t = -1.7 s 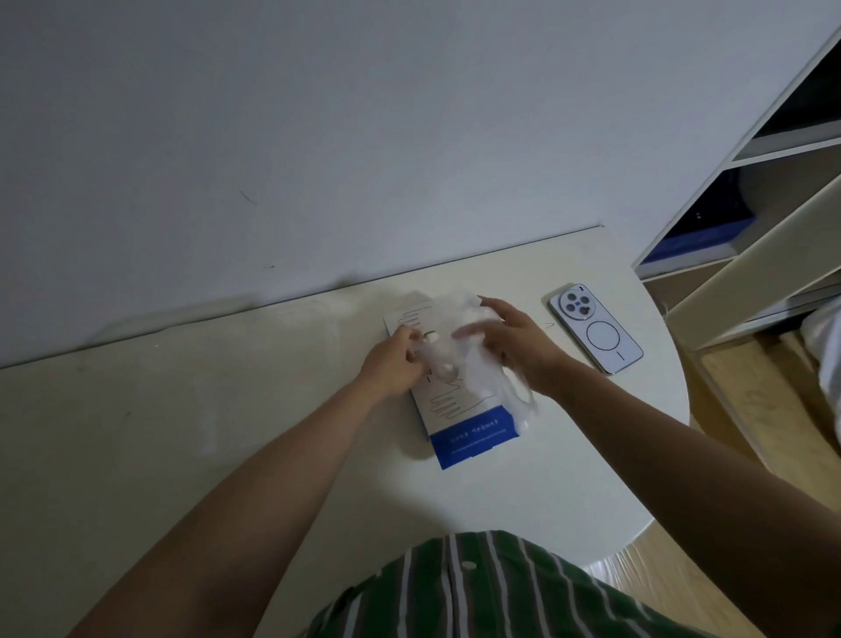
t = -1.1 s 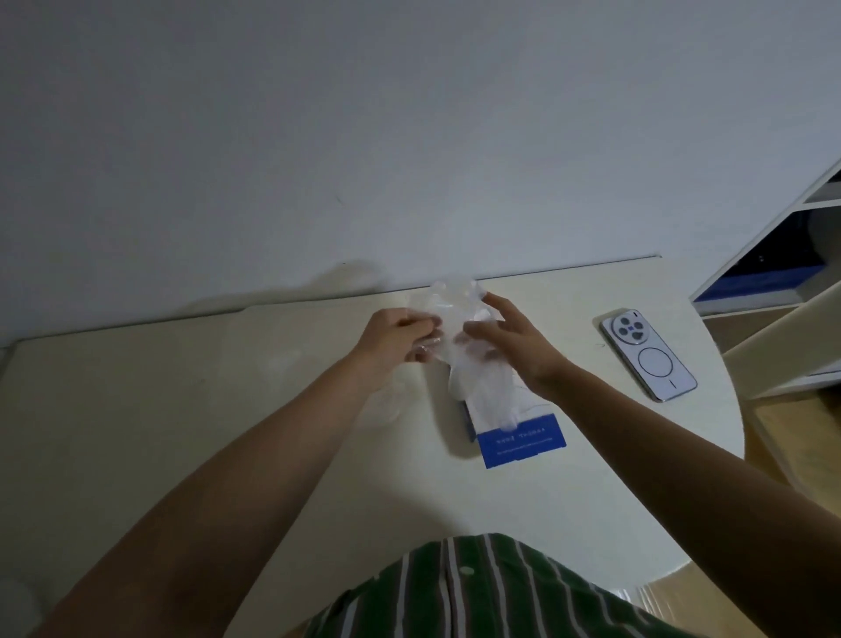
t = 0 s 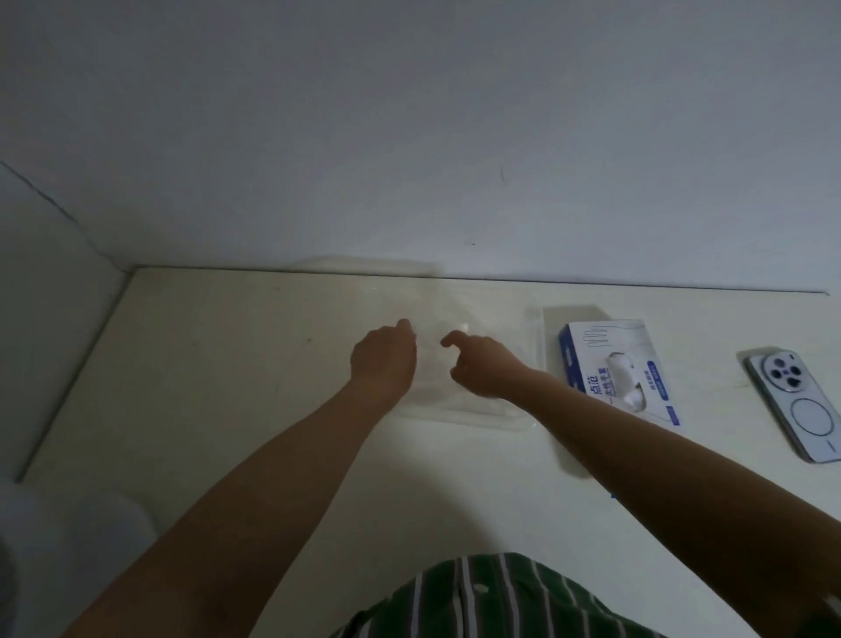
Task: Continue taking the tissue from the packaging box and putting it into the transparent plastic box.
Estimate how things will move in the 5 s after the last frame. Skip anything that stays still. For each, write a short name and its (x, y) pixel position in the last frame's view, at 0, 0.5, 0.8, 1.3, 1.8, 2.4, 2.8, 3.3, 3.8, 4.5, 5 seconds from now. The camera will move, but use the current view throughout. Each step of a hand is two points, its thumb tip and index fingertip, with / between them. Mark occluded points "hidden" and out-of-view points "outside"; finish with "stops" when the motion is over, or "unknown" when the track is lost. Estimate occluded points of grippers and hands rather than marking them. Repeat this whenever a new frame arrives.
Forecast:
translucent disposable plastic glove: (440, 363) (444, 365) (446, 382) (441, 360) (444, 363) (469, 363) stops
translucent disposable plastic glove: hidden hidden hidden hidden hidden hidden hidden (645, 384) (651, 367) (697, 397) (634, 397)
left hand: (406, 327)/(399, 331) (435, 383)/(424, 347) (428, 403)/(423, 349) (408, 394)/(391, 331) (426, 413)/(404, 350) (585, 320)/(583, 319) (620, 387)/(605, 353) (626, 414)/(605, 360) (625, 410)/(604, 359) (626, 332)/(633, 358) (624, 341)/(660, 329)
right hand: (454, 369)/(442, 340) (449, 408)/(449, 346) (436, 373)/(431, 354) (459, 407)/(484, 333) (465, 411)/(480, 335) (603, 354)/(602, 346) (618, 373)/(617, 372) (644, 366)/(651, 362) (647, 362)/(650, 376) (683, 378)/(673, 355) (671, 328)/(601, 356)

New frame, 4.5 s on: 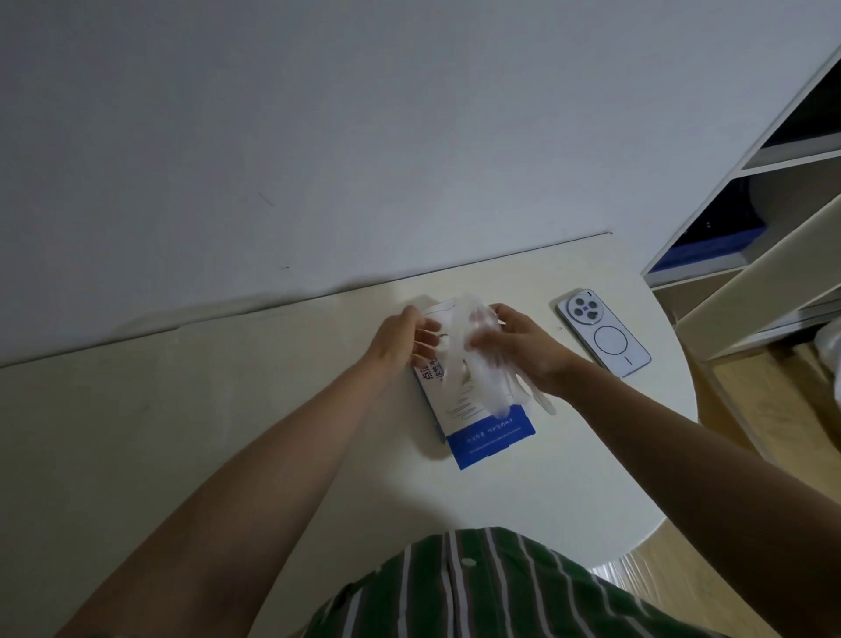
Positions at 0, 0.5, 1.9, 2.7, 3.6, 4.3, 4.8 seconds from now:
translucent disposable plastic glove: (481, 355) (408, 376) (239, 398) (275, 413) (268, 389) stops
left hand: (423, 313)/(439, 335) (398, 325)/(428, 305) (215, 385)/(214, 369) (278, 431)/(263, 380) (255, 397)/(239, 373) (444, 361)/(433, 330) (457, 376)/(437, 331)
right hand: (467, 342)/(466, 323) (433, 302)/(405, 342) (276, 387)/(261, 364) (265, 388)/(260, 381) (285, 383)/(288, 360) (441, 348)/(445, 341) (456, 330)/(458, 331)

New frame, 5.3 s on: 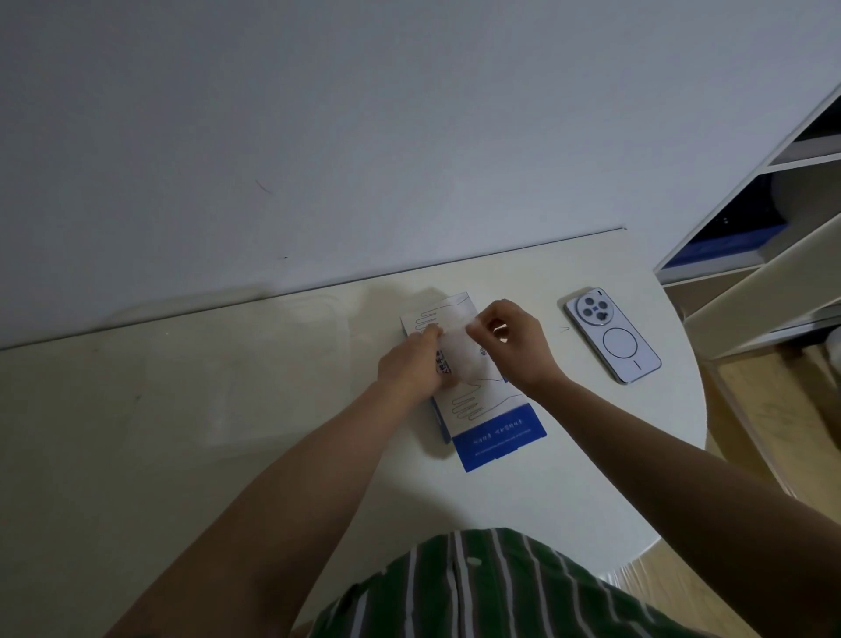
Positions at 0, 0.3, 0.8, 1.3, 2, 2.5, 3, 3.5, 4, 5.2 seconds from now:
translucent disposable plastic glove: (463, 353) (466, 344) (470, 334) (518, 301) (426, 366) (268, 382) (243, 409) (238, 395) (256, 384) (271, 385)
left hand: (459, 378)/(440, 329) (459, 377)/(439, 337) (458, 376)/(440, 335) (459, 378)/(440, 336) (397, 295)/(405, 306) (265, 330)/(267, 336) (231, 373)/(234, 381) (193, 342)/(197, 346) (228, 368)/(222, 347) (270, 442)/(249, 366)
right hand: (469, 323)/(475, 328) (480, 319)/(485, 319) (480, 319)/(492, 329) (539, 282)/(525, 290) (427, 306)/(419, 333) (267, 363)/(285, 321) (288, 344)/(277, 346) (240, 296)/(208, 297) (293, 414)/(289, 363) (302, 401)/(331, 341)

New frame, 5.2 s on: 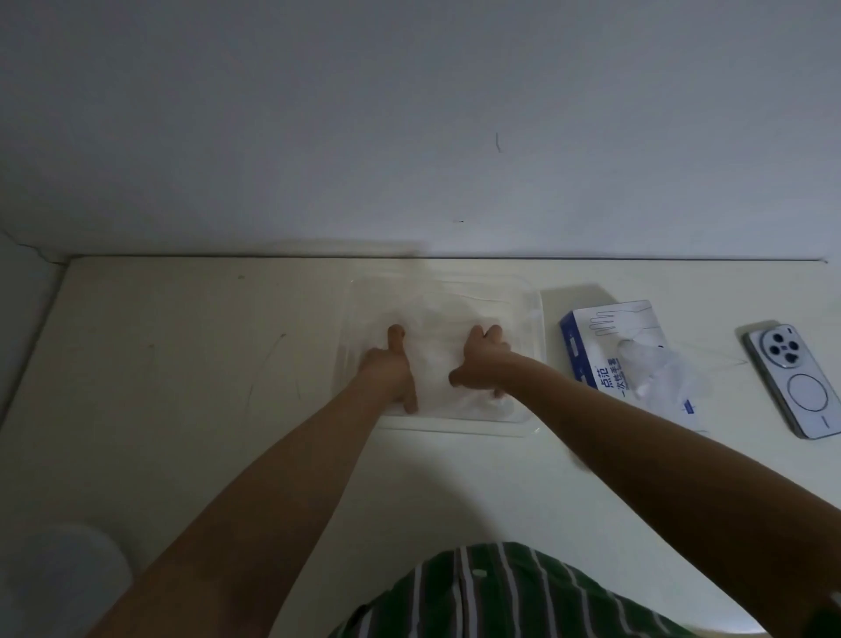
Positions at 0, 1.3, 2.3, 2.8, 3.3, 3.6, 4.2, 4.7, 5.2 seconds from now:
translucent disposable plastic glove: (436, 358) (500, 390) (500, 390) (500, 390) hidden hidden hidden hidden hidden
translucent disposable plastic glove: (656, 372) (676, 378) (706, 351) (568, 349) (473, 417) (469, 375) (440, 391) (441, 354) (433, 341)
left hand: (413, 412)/(393, 327) (636, 410)/(624, 344) (624, 273)/(642, 312) (510, 299)/(510, 311) (445, 318)/(448, 330) (428, 322)/(420, 337) (399, 299)/(391, 305) (397, 327)/(416, 313) (418, 406)/(400, 336)
right hand: (451, 378)/(482, 319) (674, 355)/(681, 369) (716, 341)/(679, 347) (591, 326)/(560, 330) (475, 370)/(468, 335) (492, 311)/(482, 306) (435, 348)/(411, 361) (441, 387)/(453, 331) (427, 381)/(423, 373)

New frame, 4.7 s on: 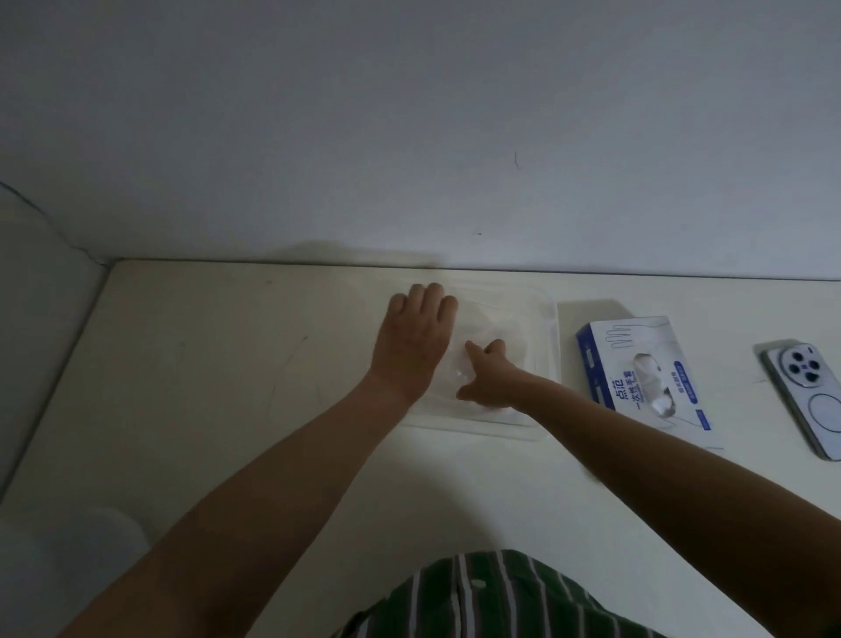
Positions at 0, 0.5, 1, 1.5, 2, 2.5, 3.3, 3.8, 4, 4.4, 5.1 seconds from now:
translucent disposable plastic glove: (457, 358) (450, 345) (447, 358) (459, 361) (517, 385) (517, 385) (517, 385) (517, 385) (517, 385) (517, 385) hidden
translucent disposable plastic glove: hidden hidden hidden hidden hidden (643, 401) (666, 392) (732, 394) (723, 425) (677, 427) (549, 375)
white and blue packaging box: (644, 384) (644, 384) (644, 384) (644, 384) (644, 384) (642, 438) (640, 441) (639, 438) (646, 424) stops
left hand: (415, 331)/(434, 319) (433, 411)/(417, 342) (434, 412)/(420, 331) (444, 412)/(420, 328) (489, 312)/(479, 316) (652, 409)/(641, 372) (657, 439)/(637, 377) (649, 416)/(625, 373) (641, 353)/(653, 371) (651, 360)/(661, 359) (520, 378)/(493, 323)
right hand: (455, 392)/(469, 339) (442, 385)/(438, 378) (459, 374)/(477, 337) (466, 404)/(477, 375) (615, 318)/(597, 321) (648, 392)/(649, 391) (669, 379)/(669, 382) (784, 330)/(760, 336) (741, 381)/(738, 366) (694, 375)/(651, 350) (563, 351)/(588, 334)

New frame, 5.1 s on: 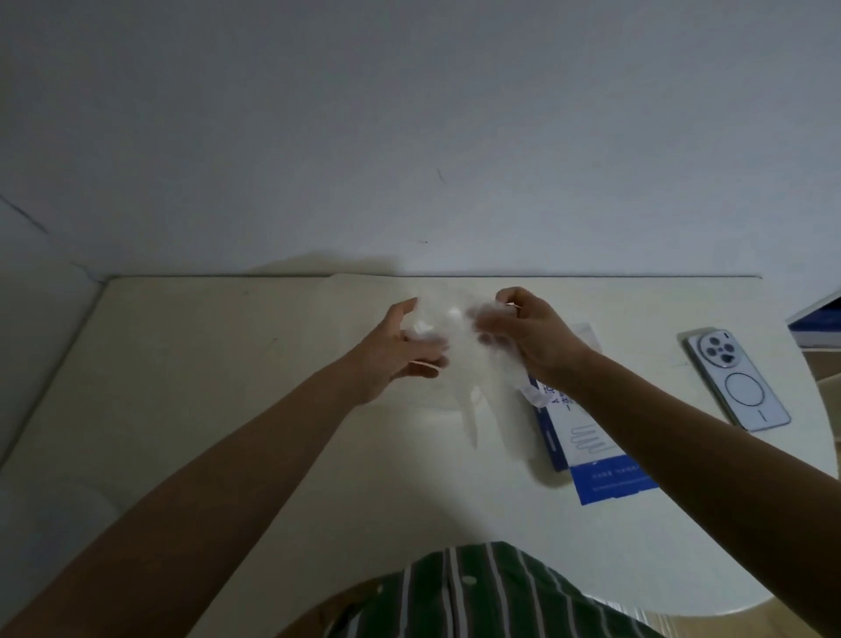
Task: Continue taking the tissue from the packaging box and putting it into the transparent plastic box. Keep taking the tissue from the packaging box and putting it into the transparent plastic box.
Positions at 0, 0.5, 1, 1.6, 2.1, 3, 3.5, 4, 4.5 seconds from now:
translucent disposable plastic glove: (469, 349) (427, 371) (393, 350) (386, 330) (385, 351) (396, 345) (399, 350) (420, 348) (420, 348)
left hand: (444, 351)/(426, 309) (389, 327)/(393, 326) (378, 311)/(382, 322) (353, 301)/(369, 315) (366, 334)/(376, 310) (377, 397)/(377, 345) (375, 400)/(379, 326) (420, 310)/(416, 311) (575, 389)/(564, 354)
right hand: (477, 325)/(496, 310) (439, 345)/(444, 314) (426, 342)/(425, 323) (434, 305)/(424, 293) (401, 345)/(386, 324) (421, 389)/(430, 396) (428, 368)/(453, 324) (501, 307)/(496, 311) (572, 374)/(570, 365)

